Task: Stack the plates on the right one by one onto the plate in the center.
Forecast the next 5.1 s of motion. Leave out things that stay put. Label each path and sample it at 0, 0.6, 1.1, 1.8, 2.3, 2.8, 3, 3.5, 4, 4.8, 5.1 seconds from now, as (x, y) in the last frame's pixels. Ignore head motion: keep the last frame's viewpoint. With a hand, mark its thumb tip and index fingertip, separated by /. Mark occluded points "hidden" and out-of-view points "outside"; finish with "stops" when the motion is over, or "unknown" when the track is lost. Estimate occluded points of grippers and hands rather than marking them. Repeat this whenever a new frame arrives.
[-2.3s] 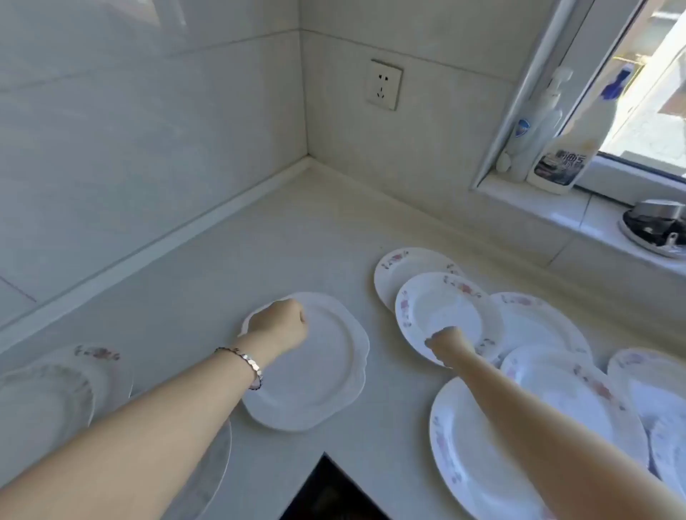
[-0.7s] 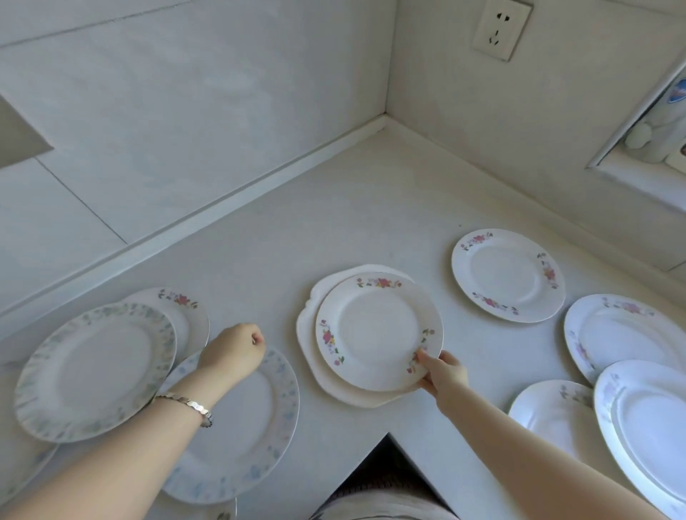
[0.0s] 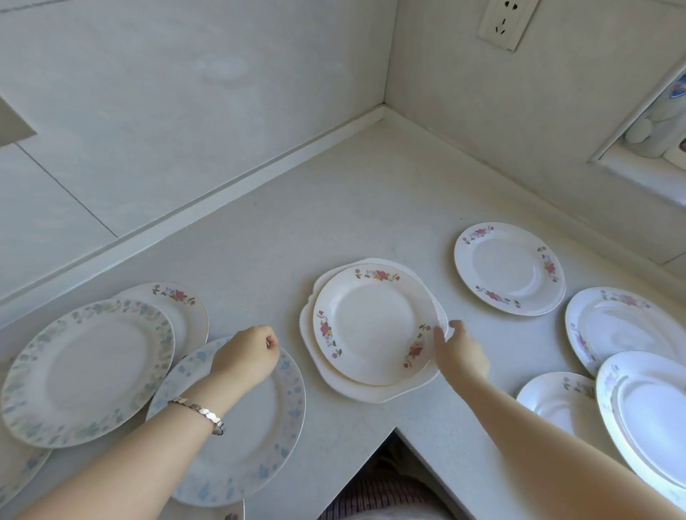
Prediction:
white plate with pink flowers: (376, 325) (380, 337) (327, 352) (327, 352) (327, 352) hidden hidden hidden hidden hidden hidden
white plate with pink flowers: (509, 268) (509, 268) (516, 265) (403, 330) (381, 341) (376, 337) (383, 334) (383, 334) (383, 334) hidden hidden
plate with blue floral rim: (234, 422) (234, 422) (234, 422) (234, 422) (234, 422) (233, 414) (232, 413) (223, 420) (295, 353) (376, 343) (376, 344)
left hand: (265, 339)/(274, 345) (319, 316)/(327, 323) (333, 310)/(343, 316) (272, 358)/(282, 366) (228, 384)/(237, 394) (184, 407)/(178, 393) (170, 430)/(160, 445) (133, 449)/(151, 453) (217, 366)/(229, 380) (308, 344)/(311, 364) (325, 362)/(309, 360)
right hand: (437, 328)/(449, 323) (435, 373)/(434, 375) (515, 305)/(506, 301) (455, 352)/(454, 352) (436, 366)/(441, 360) (415, 358)/(424, 334) (374, 378)/(370, 368) (382, 370)/(377, 371) (461, 340)/(458, 342) (476, 349)/(471, 347) (475, 350)/(469, 348)

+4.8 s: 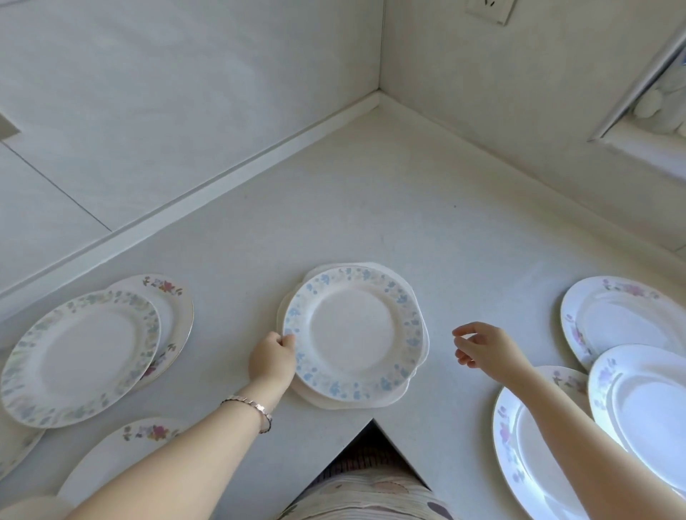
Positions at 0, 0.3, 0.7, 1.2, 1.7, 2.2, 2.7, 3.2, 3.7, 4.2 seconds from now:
plate with green-blue floral rim: (80, 357) (80, 357) (80, 357) (80, 357) (80, 355) (84, 355) (236, 326) (353, 328) stops
left hand: (285, 334)/(286, 353) (301, 352)/(288, 350) (320, 357)/(311, 358) (278, 359)/(285, 354) (82, 424)/(80, 418) (72, 401)/(67, 391) (200, 365)/(197, 352) (316, 358)/(314, 347) (311, 354)/(302, 366) (308, 336)/(297, 335)
right hand: (457, 340)/(452, 338) (457, 341)/(451, 339) (453, 344)/(448, 343) (389, 317)/(384, 314) (218, 351)/(217, 356) (235, 347)/(235, 347) (393, 316)/(388, 316) (452, 330)/(447, 330) (451, 331)/(446, 329) (438, 315)/(432, 310)

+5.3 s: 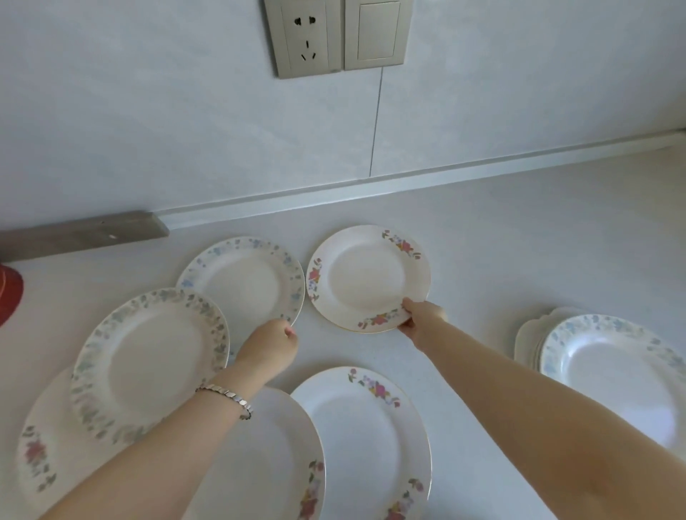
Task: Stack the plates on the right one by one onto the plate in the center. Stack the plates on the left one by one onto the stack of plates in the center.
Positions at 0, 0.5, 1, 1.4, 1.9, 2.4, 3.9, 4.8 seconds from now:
white plate with pink flowers: (369, 278) (502, 308) (637, 398) (612, 394) (582, 385) (611, 383) stops
white plate with pink flowers: (252, 472) (252, 472) (252, 472) (252, 472) (252, 472) (252, 472) (365, 459) (659, 418)
left hand: (286, 332)/(291, 343) (380, 342)/(382, 348) (496, 364)/(497, 370) (496, 367)/(493, 370) (481, 369)/(475, 368) (416, 367)/(424, 378) (336, 334)/(318, 360) (545, 335)/(556, 374)
right hand: (398, 305)/(398, 305) (572, 340)/(573, 338) outside outside outside (577, 405)/(556, 394) (518, 382)/(504, 375) outside

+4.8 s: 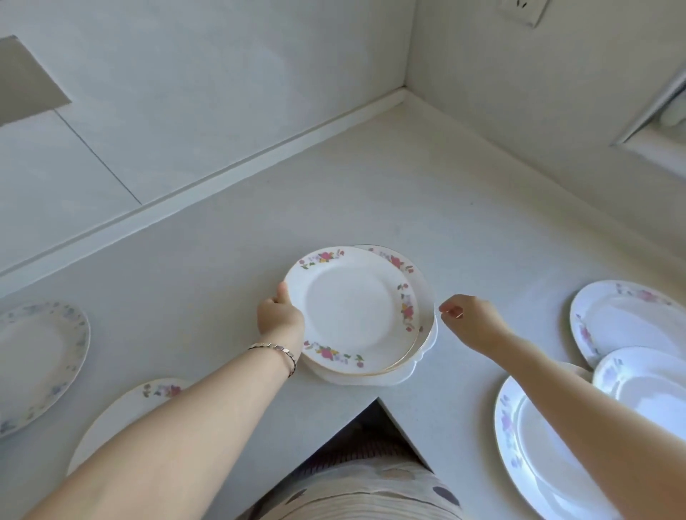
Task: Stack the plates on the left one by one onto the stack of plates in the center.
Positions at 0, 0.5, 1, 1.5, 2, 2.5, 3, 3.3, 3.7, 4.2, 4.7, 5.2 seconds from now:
white plate with pink flowers: (352, 310) (362, 314) (368, 305) (368, 306) (368, 306) (368, 306) (368, 306) (368, 306) hidden hidden hidden hidden
white plate with pink flowers: (123, 429) (123, 429) (123, 429) (123, 429) (87, 481) (125, 436) (353, 299) (383, 302) (378, 306) (376, 298) stops
left hand: (277, 283)/(287, 310) (309, 309)/(290, 316) (342, 333)/(303, 297) (250, 325)/(252, 330) (53, 432)/(67, 431) (81, 401)/(96, 397) (207, 339)/(215, 337) (230, 332)/(236, 328) (232, 333)/(238, 331) (226, 340)/(235, 341) (16, 434)/(24, 439) outside
right hand: (449, 312)/(439, 313) (455, 319)/(445, 319) (450, 328)/(442, 326) (348, 317)/(340, 315) (189, 388)/(209, 379) (213, 353)/(211, 361) (421, 274)/(416, 265) (443, 293)/(441, 287) (426, 297)/(434, 299) (348, 302)/(349, 288) (127, 370)/(134, 366) (107, 407)/(117, 405)

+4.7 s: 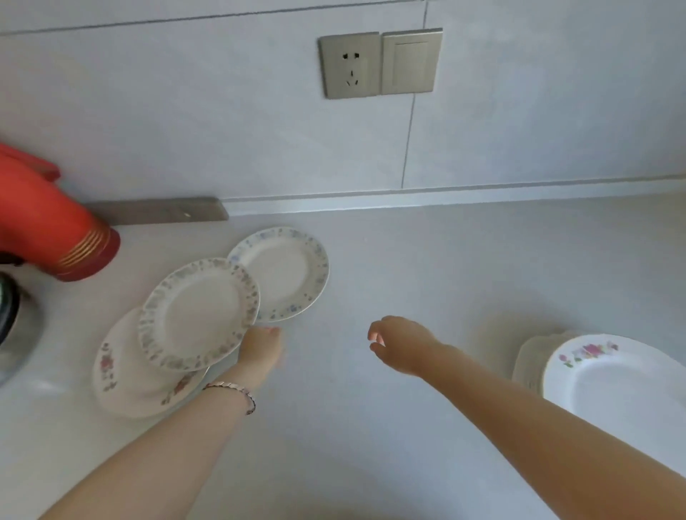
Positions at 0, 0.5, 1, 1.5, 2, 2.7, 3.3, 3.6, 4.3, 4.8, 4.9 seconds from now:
plate with green-blue floral rim: (199, 313) (208, 315) (297, 267) (531, 357) (612, 415) (610, 421) (626, 412) stops
plate with blue floral rim: (281, 272) (281, 272) (281, 272) (281, 272) (281, 272) (281, 272) (281, 272) (281, 272) (274, 273) (327, 292) (368, 302)
left hand: (275, 331)/(279, 339) (225, 337)/(223, 333) (274, 315)/(268, 303) (494, 383)/(505, 372) (585, 432)/(594, 419) (579, 357)/(555, 349) (467, 350)/(482, 364) (326, 324)/(334, 337) (172, 317)/(181, 320) (232, 321)/(241, 325) (269, 321)/(278, 327)
right hand: (371, 337)/(368, 333) (334, 352)/(333, 352) (423, 343)/(415, 339) outside outside outside (623, 376)/(596, 367) (446, 338)/(436, 335) (288, 301)/(293, 303) (367, 308)/(363, 305) (416, 316)/(412, 313)

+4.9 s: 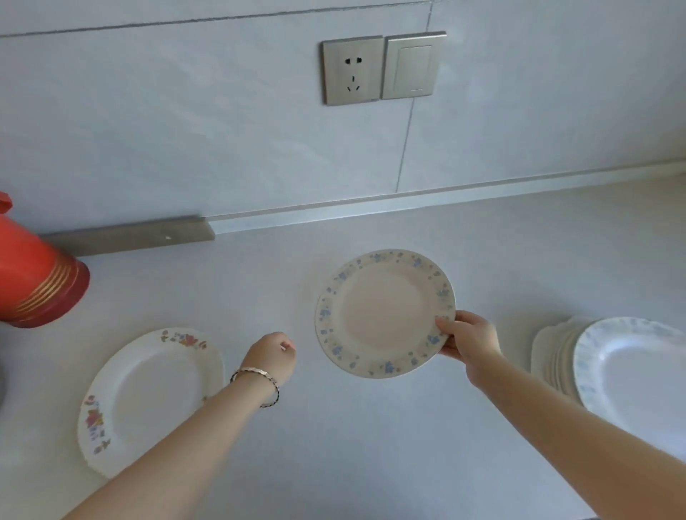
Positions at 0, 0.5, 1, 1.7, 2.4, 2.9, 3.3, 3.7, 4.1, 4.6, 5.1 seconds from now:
plate with blue floral rim: (385, 313) (642, 371) (650, 401) (630, 403) (648, 388) (648, 388) (648, 388) (648, 388) (648, 388) (648, 388) hidden
white plate with pink flowers: (150, 399) (150, 399) (150, 399) (150, 399) (150, 399) (150, 399) (171, 401) (178, 412) (191, 384) (431, 357) (659, 409)
left hand: (283, 347)/(294, 352) (501, 356)/(515, 365) (527, 338)/(547, 349) (508, 342)/(528, 353) (457, 364)/(473, 374) (254, 384)/(265, 389) (138, 353)/(126, 338) (145, 335)/(128, 361) (145, 316)/(109, 342) (364, 287)/(348, 321) (606, 324)/(601, 351)
right hand: (439, 323)/(436, 321) outside outside outside (603, 355)/(585, 352) (375, 353)/(371, 356) (300, 348)/(299, 356) (297, 335)/(299, 344) (331, 346)/(329, 352) (569, 354)/(554, 357) outside

